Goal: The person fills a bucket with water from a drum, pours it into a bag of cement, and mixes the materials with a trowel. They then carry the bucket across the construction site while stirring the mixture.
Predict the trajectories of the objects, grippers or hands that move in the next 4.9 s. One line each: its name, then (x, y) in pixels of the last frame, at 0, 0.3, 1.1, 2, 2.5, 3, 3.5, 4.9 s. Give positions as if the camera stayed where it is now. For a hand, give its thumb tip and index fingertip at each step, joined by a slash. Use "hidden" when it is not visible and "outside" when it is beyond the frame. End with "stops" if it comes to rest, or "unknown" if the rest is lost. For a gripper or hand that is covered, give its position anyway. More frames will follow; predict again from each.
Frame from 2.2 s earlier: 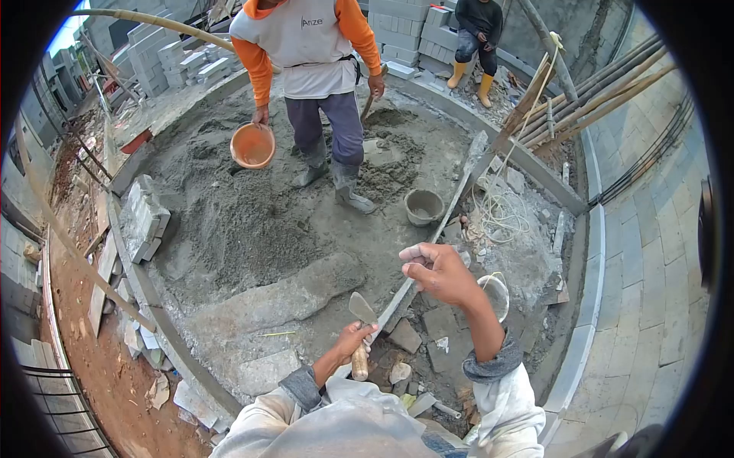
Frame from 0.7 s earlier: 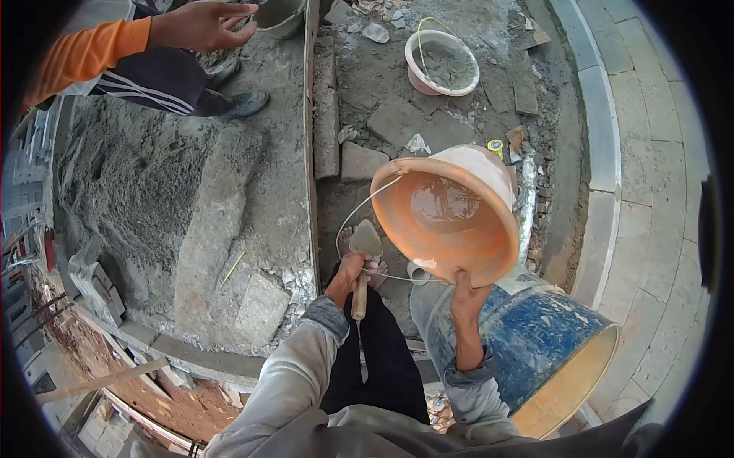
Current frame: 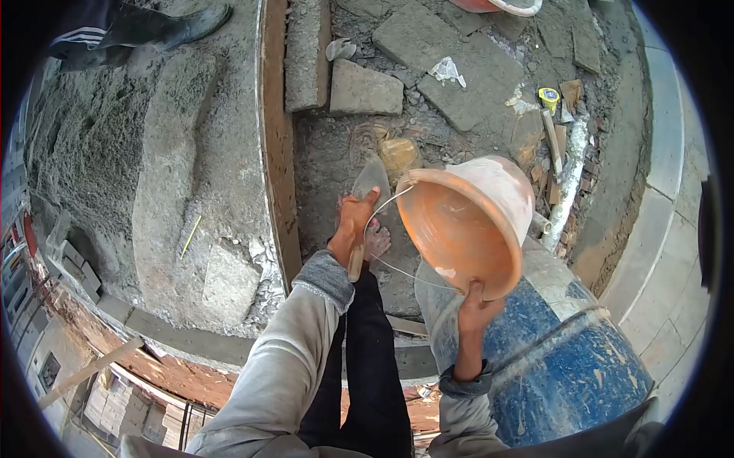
orange plastic bucket with wire handle: (468, 226) (451, 224) (442, 223) (444, 217) (421, 189) (436, 201) hidden (593, 426)
steel trowel with wooden handle: (366, 206) (376, 197) (368, 212) (320, 215) (308, 207) (308, 219) (343, 251) (501, 334)
left hand: (372, 190)/(372, 207) (370, 187)/(369, 203) (373, 214)/(355, 209) (332, 200)/(319, 204) (325, 194)/(314, 196) (323, 206)/(314, 206) (371, 230)/(360, 233) (515, 338)/(501, 338)
right hand: (477, 282)/(483, 269) (469, 279)/(470, 270) (460, 272)/(459, 265) (464, 267)/(463, 261) (444, 253)/(456, 237) (440, 260)/(476, 245) unknown

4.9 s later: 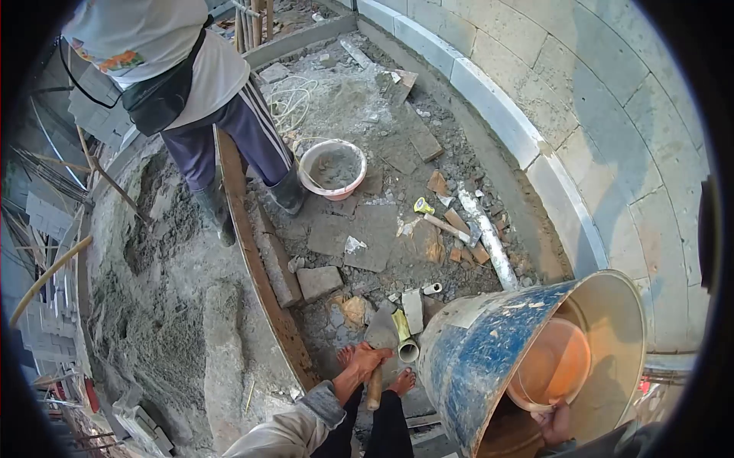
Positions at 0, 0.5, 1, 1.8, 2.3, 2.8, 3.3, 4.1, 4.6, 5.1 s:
orange plastic bucket with wire handle: (548, 364) (531, 275) (374, 257) (399, 271) (380, 273) (395, 271) (380, 272) (375, 300) (364, 272) (356, 290)
steel trowel with wooden handle: (378, 349) (365, 328) (356, 352) (344, 344) (361, 355) (352, 339) (350, 314) (343, 337) (331, 324) (353, 356)
left hand: (393, 349)/(383, 352) (369, 315)/(371, 326) (355, 303)/(364, 302) (337, 328)/(338, 332) (359, 321)/(365, 321) (363, 342)/(360, 334) (358, 324)/(350, 324) (344, 338)/(341, 339) (339, 325)/(341, 329) (339, 321)/(341, 315)
right hand: (556, 397)/(548, 392) (485, 356)/(499, 325) (374, 308)/(372, 301) (401, 322)/(403, 311) (370, 324)/(368, 311) (385, 320)/(384, 307) (375, 318)/(376, 303) (374, 326)/(365, 317) (365, 315)/(367, 306) (358, 322)/(357, 310)

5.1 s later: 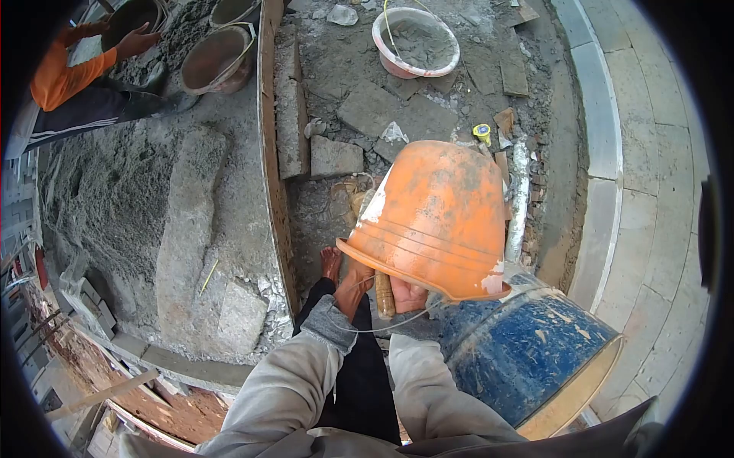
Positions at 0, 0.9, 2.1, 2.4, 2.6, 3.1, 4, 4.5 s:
orange plastic bucket with wire handle: (432, 220) (444, 219) (513, 220) (574, 263) (641, 340) (547, 406) (537, 404) (528, 398)
steel trowel with wooden handle: (383, 292) (365, 234) (374, 235) (369, 256) (373, 266) (405, 197) outside outside
left hand: (380, 240)/(382, 232) (371, 232)/(366, 234) (379, 238)/(380, 243) (383, 269)/(380, 262) (370, 302)/(366, 297) (404, 246)/(405, 220) outside outside/(461, 3)
right hand: (424, 265)/(422, 245) (462, 274)/(468, 268) (516, 283)/(540, 272) (561, 334)/(566, 326) (610, 408)/(603, 405) (540, 432)/(536, 427) (542, 413)/(537, 408) (535, 414)/(533, 412)

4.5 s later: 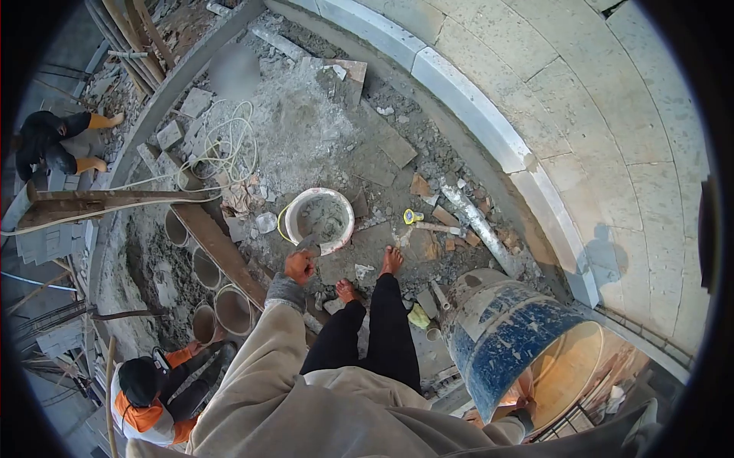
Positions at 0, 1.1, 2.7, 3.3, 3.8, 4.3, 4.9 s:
orange plastic bucket with wire handle: (520, 387) (513, 345) hidden (419, 393) (312, 295) (352, 297) (283, 281)
steel trowel with wooden handle: (306, 253) hidden hidden (288, 354) (295, 380) (298, 381) (291, 389)
left hand: (307, 254)/(312, 254) (363, 308)/(361, 310) unknown
right hand: (529, 395)/(529, 393) (515, 349)/(521, 351) unknown

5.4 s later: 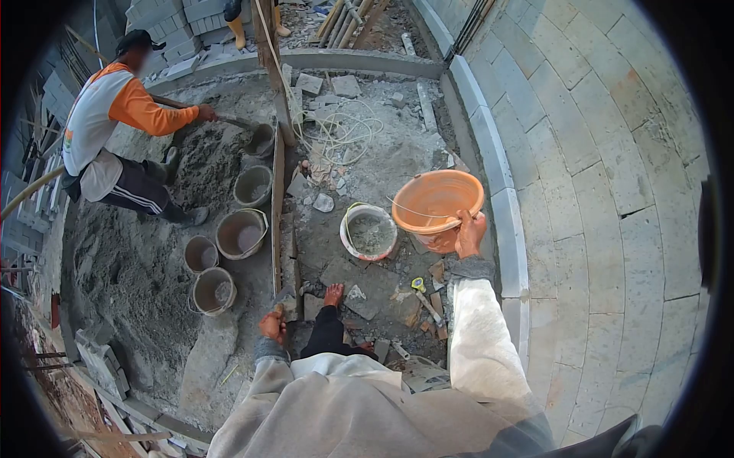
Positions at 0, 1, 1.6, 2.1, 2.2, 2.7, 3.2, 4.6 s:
orange plastic bucket with wire handle: (438, 208) (451, 453) hidden hidden hidden hidden hidden hidden
steel trowel with wooden handle: (281, 307) (424, 319) (426, 326) (369, 217) (366, 214) (372, 244) (362, 239) (409, 369)
white-stained pink mortar bucket with yellow handle: (369, 232) (369, 232) (369, 232) (366, 229) (366, 232) (370, 233) (371, 232) (404, 355)
left hand: (278, 314)/(280, 312) (419, 316)/(419, 313) (426, 319)/(420, 317) (352, 239)/(346, 243) (351, 238)/(348, 242) (353, 235)/(351, 237) (354, 236)/(354, 236) (373, 379)/(376, 359)
right hand: (459, 213)/(463, 208) outside (432, 317)/(426, 320) (381, 224)/(379, 220) (378, 221)/(376, 219) (371, 250)/(373, 251) (370, 242)/(362, 240) (409, 385)/(410, 378)

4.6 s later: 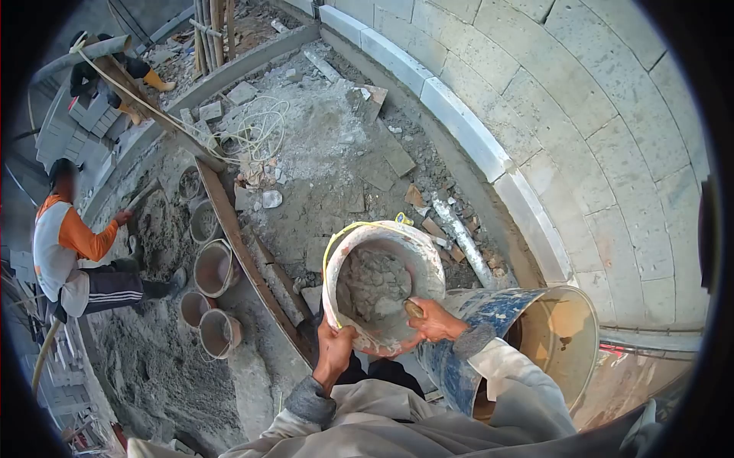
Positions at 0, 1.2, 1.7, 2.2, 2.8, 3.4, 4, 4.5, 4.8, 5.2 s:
steel trowel with wooden handle: (399, 302) (348, 393) (348, 413) (361, 440) (329, 446) outside (310, 431) (288, 439) (312, 436) (322, 447)
white-stained pink mortar bucket with yellow handle: (383, 287) (327, 403) (328, 426) (337, 437) (310, 435) (301, 456) (302, 445) stops
left hand: (353, 333)/(346, 307) (318, 428)/(304, 405) (326, 446)/(306, 429) outside/(315, 444) outside/(317, 450) outside (314, 454)/(303, 453) (309, 455)/(305, 453) (305, 454)/(304, 452) (300, 456)/(302, 451)
right hand: (410, 322)/(408, 312) (378, 412)/(371, 399) (378, 426)/(371, 416) (383, 451)/(378, 445) (334, 447)/(335, 447) outside/(328, 456) (313, 430)/(310, 427) (298, 440)/(295, 435) (311, 436)/(317, 434) (320, 442)/(323, 450)

